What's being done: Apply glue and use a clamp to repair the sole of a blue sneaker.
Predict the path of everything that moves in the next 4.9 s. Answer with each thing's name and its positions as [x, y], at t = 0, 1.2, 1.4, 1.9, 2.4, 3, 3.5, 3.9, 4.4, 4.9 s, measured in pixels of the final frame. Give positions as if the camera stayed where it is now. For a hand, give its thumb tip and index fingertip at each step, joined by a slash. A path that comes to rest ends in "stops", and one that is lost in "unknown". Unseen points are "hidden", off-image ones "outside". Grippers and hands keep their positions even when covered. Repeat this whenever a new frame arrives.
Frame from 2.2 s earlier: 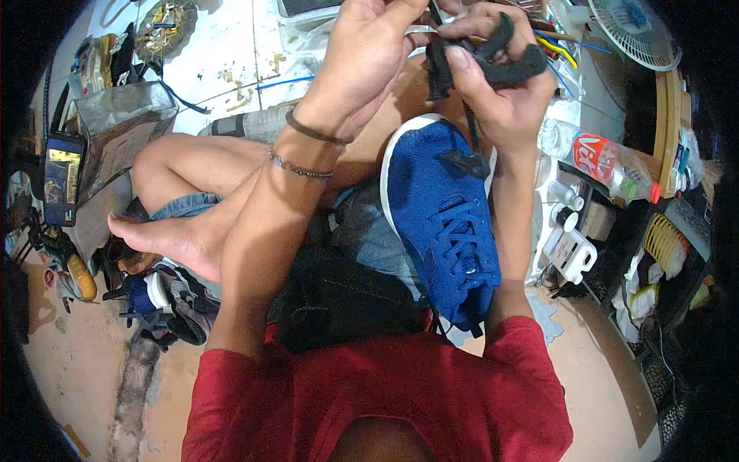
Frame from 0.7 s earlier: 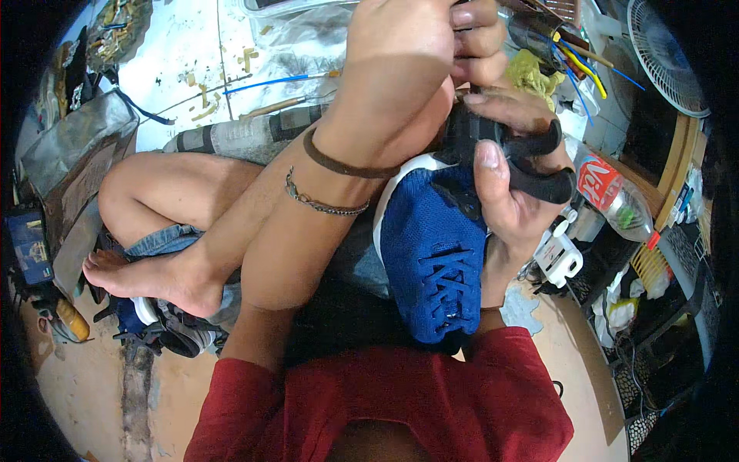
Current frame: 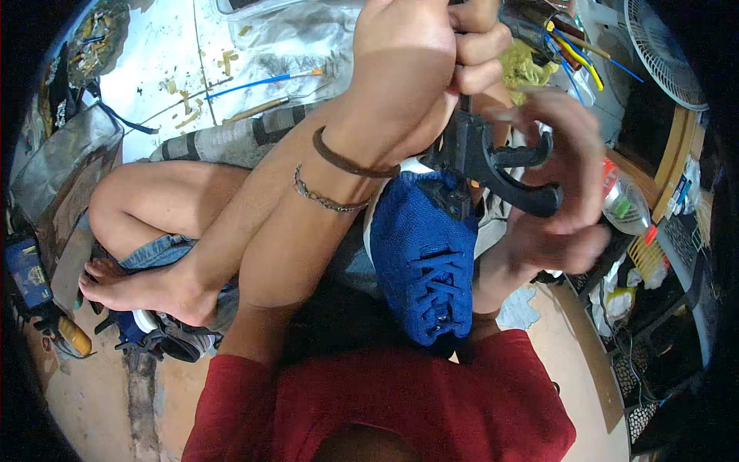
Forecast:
blue sneaker with white sole: [423, 256] [423, 256] [423, 256] [423, 256] [423, 256] [423, 256] [423, 256] [423, 256] [423, 256] [395, 364]
black bar clamp: [469, 144] [433, 150] [440, 151] [435, 148] [440, 149] [441, 147] [439, 149] [438, 143] [428, 146] [304, 405]
left hand: outside outside outside outside outside outside outside outside [380, 95]/[414, 36] [323, 410]/[326, 376]
right hand: [587, 187]/[524, 98] [621, 162]/[552, 88] [623, 154]/[567, 80] [638, 174]/[567, 90] [635, 155]/[574, 84] [625, 135]/[561, 78] [611, 130]/[556, 63] [608, 126]/[550, 62] [608, 174]/[560, 112] [381, 385]/[395, 361]

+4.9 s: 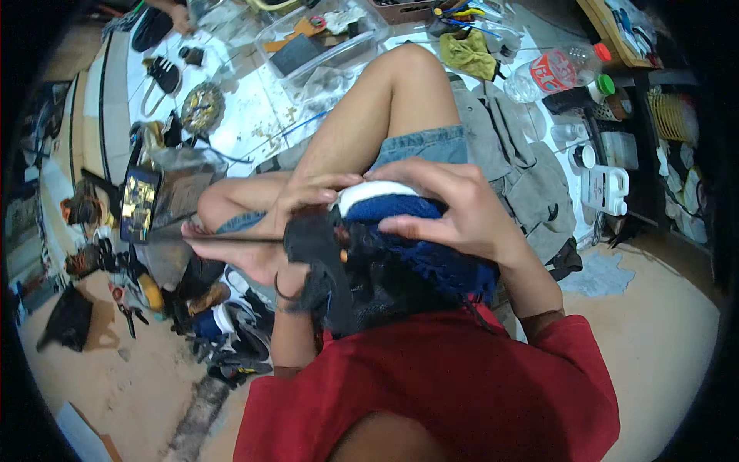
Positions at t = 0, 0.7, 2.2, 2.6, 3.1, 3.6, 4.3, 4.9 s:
blue sneaker with white sole: [418, 240] [391, 284] [398, 239] [416, 238] [366, 298] [386, 300] [377, 296] [351, 287]
black bar clamp: [314, 243] [301, 339] [306, 290] [341, 273] [298, 362] [352, 393] [312, 390] [272, 375]
left hand: [328, 242]/[325, 181] [372, 286]/[328, 252] [374, 250]/[336, 193] [381, 250]/[342, 191] [218, 187]/[314, 161] [196, 336]/[358, 180] [229, 365]/[297, 217] [293, 329]/[266, 266]
right hand: [387, 227]/[382, 178] [352, 284]/[345, 247] [362, 244]/[340, 192] [359, 234]/[348, 196] [327, 314]/[298, 279] [341, 326]/[307, 250] [336, 327]/[295, 262] [315, 300]/[290, 259]

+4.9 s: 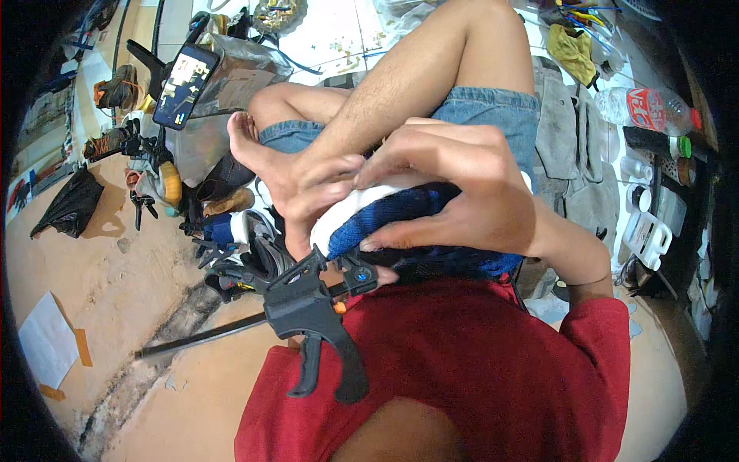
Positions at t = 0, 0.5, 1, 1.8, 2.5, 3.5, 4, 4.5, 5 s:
blue sneaker with white sole: [418, 229] [441, 166] [426, 137] [426, 135] [427, 136] [460, 198] [469, 224] [481, 223] [486, 227]
black bar clamp: [300, 307] [276, 120] [302, 79] [301, 96] [305, 97] [355, 210] [406, 255] [438, 256] [423, 238]
large black binder clip: hidden hidden outside outside outside [550, 65] [502, 182] [495, 179] [471, 180]
left hand: [347, 257]/[336, 175] [331, 99]/[320, 81] [357, 69]/[352, 72] [374, 96]/[364, 67] [381, 101]/[377, 72] [420, 153]/[386, 135] [458, 211]/[415, 170] [442, 238]/[396, 193] [427, 233]/[388, 173]
right hand: [383, 231]/[373, 174] [520, 22]/[506, 33] outside unknown

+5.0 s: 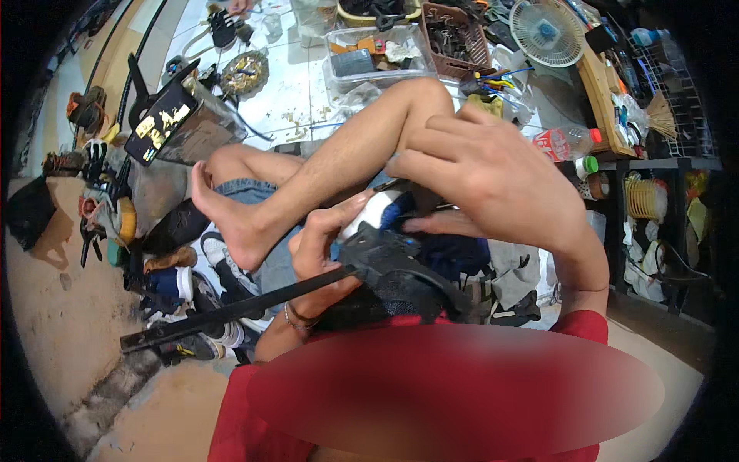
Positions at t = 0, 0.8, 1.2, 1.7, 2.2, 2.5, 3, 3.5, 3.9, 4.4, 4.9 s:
blue sneaker with white sole: [430, 240] [404, 196] [397, 193] [405, 201] [414, 233] [413, 238] [409, 234] [406, 228] [402, 229] [408, 232] [414, 228]
black bar clamp: [381, 256] [314, 140] [319, 167] [334, 146] [364, 220] [367, 228] [359, 256] [368, 247] [359, 239] [375, 243] [390, 251]
large black binder clip: [418, 199] [459, 4] hidden hidden hidden hidden hidden hidden hidden hidden hidden
large black binder clip: hidden hidden [433, 44] [494, 44] [450, 187] [443, 199] [424, 184] [383, 183] [367, 188] [403, 203] [413, 195]
left hand: [384, 253]/[351, 207] [339, 159]/[325, 141] [344, 171]/[332, 154] [356, 170]/[340, 142] [388, 214]/[375, 177] [389, 216]/[370, 186] [393, 221]/[368, 195] [395, 226]/[370, 195] [380, 229]/[368, 193] [399, 227]/[370, 192] [407, 231]/[379, 205]
right hand: [426, 221]/[406, 167] [446, 4]/[453, 3] [430, 51]/[447, 51] [507, 26]/[501, 28] [467, 174]/[453, 154] [459, 181]/[451, 170] [458, 129]/[439, 143] [391, 137]/[402, 146] [388, 136]/[375, 147] [466, 174]/[440, 185] [486, 150]/[447, 178]

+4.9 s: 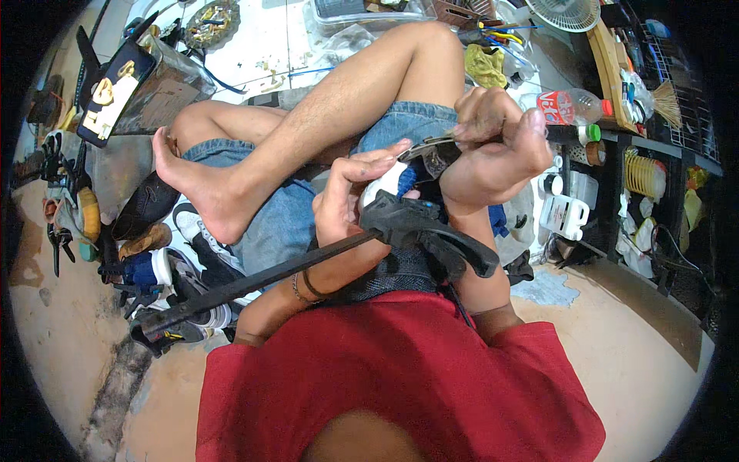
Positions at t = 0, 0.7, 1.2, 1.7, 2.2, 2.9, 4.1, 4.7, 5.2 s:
blue sneaker with white sole: [430, 194] [433, 186] [470, 145] [498, 144] [506, 154] [523, 147] [347, 141] [333, 194] [347, 151]
black bar clamp: [401, 221] [386, 197] [462, 202] [468, 204] [483, 214] [504, 188] [195, 191] [163, 206] [171, 170]
large black binder clip: [436, 157] [411, 143] [516, 92] [557, 106] [567, 117] [547, 113] [236, 143] [191, 159] [233, 76]
left hand: [418, 197]/[388, 165] [417, 187]/[370, 126] [474, 170]/[431, 93] [464, 158]/[462, 97] [491, 164]/[490, 107] [482, 142]/[506, 86] [273, 169]/[218, 113] [207, 159]/[190, 139] [254, 133]/[199, 113]
right hand: [535, 116]/[476, 139] [431, 48]/[426, 104] [676, 120]/[603, 111] [645, 98]/[583, 90] [628, 91]/[621, 67] [532, 140]/[550, 87] [349, 160]/[346, 96] [311, 92]/[307, 50] [226, 26]/[220, 10]

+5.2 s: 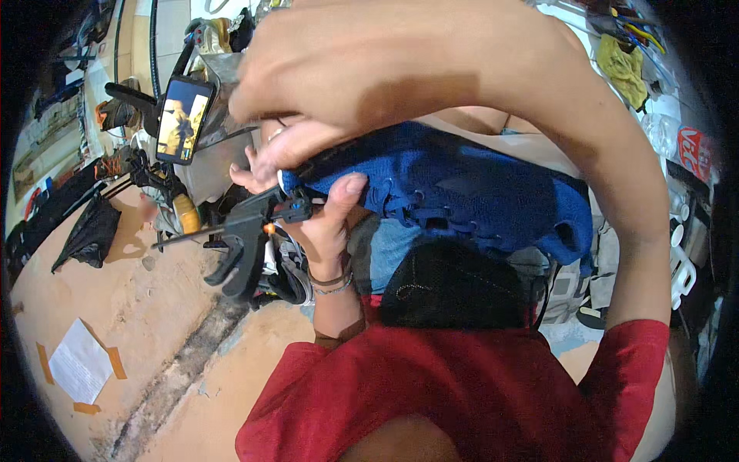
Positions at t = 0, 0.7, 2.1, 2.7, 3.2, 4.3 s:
blue sneaker with white sole: [445, 191] [450, 183] [451, 288] [434, 286] [439, 294] [448, 301]
black bar clamp: [249, 219] [265, 223] [311, 327] [285, 332] [310, 317] [309, 332]
large black binder clip: [285, 132] outside hidden hidden hidden hidden
left hand: [334, 172]/[272, 149] [369, 163]/[335, 141] [396, 250]/[371, 235] [392, 334]/[341, 229] [353, 277]/[311, 221] [383, 260]/[300, 233]
right hand: [266, 53]/[254, 32] outside [424, 267]/[431, 215] [428, 271]/[424, 210] [444, 252]/[439, 194] [413, 284]/[383, 250]

